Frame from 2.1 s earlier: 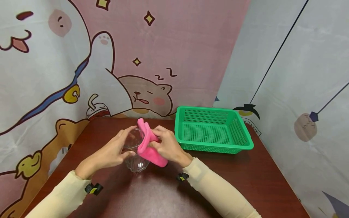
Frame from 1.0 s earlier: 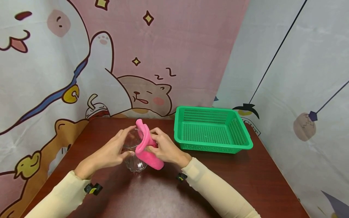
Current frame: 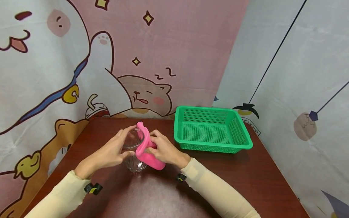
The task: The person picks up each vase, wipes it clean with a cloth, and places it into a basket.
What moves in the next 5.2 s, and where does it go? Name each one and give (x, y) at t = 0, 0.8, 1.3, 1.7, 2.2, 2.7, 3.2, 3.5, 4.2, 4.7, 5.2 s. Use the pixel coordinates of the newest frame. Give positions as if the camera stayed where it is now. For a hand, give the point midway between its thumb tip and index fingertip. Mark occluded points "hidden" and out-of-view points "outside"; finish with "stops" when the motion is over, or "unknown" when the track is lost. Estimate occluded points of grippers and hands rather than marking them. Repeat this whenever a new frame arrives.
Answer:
pink cloth with black trim: (147, 150) (148, 153) (150, 154) (152, 157) (153, 159) stops
right hand: (147, 149) (148, 151) (149, 153) (150, 155) (152, 158) (155, 160) (155, 161) (154, 161) (153, 160) stops

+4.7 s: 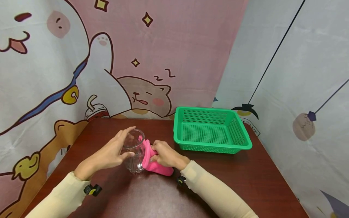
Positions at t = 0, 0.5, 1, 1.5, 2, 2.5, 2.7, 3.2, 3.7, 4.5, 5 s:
pink cloth with black trim: (153, 160) (153, 160) (152, 159) (151, 157) (149, 155) (148, 152) (149, 151) (151, 147) (155, 149) (169, 158) (185, 159)
right hand: (153, 160) (152, 159) (151, 156) (150, 153) (148, 150) (148, 146) (149, 145) (151, 141) (157, 144) (172, 155) (187, 157)

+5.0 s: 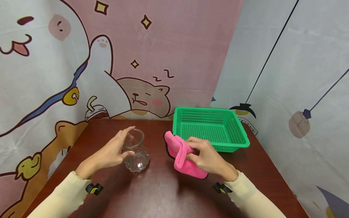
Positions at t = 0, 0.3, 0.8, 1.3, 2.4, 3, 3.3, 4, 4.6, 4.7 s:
pink cloth with black trim: (184, 157) (194, 158) (199, 161) (195, 170) (197, 177) stops
right hand: (186, 155) (195, 157) (201, 159) (194, 169) (190, 175) (198, 163) (198, 154) (214, 136) (228, 129) (230, 128)

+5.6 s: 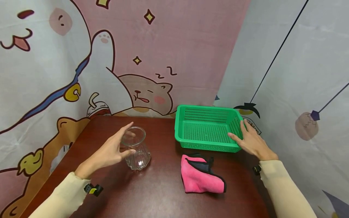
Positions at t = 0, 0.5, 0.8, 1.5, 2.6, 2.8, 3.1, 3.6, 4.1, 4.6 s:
clear glass vase: (137, 149) (137, 149) (137, 149) (136, 148) (146, 151) (151, 150) (163, 147) (178, 139) (189, 128) (201, 116)
left hand: (138, 138) (136, 144) (138, 148) (142, 148) (151, 150) (157, 149) (168, 147) (186, 140) (196, 130) (205, 118)

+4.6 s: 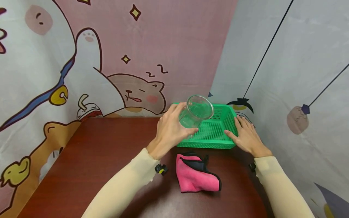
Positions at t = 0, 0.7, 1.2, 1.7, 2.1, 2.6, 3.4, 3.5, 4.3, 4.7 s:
clear glass vase: (194, 115) (200, 110) (196, 111) (195, 113) (195, 116) (199, 119) (201, 125) stops
left hand: (198, 117) (204, 111) (203, 111) (203, 114) (202, 116) (204, 118) (205, 125) stops

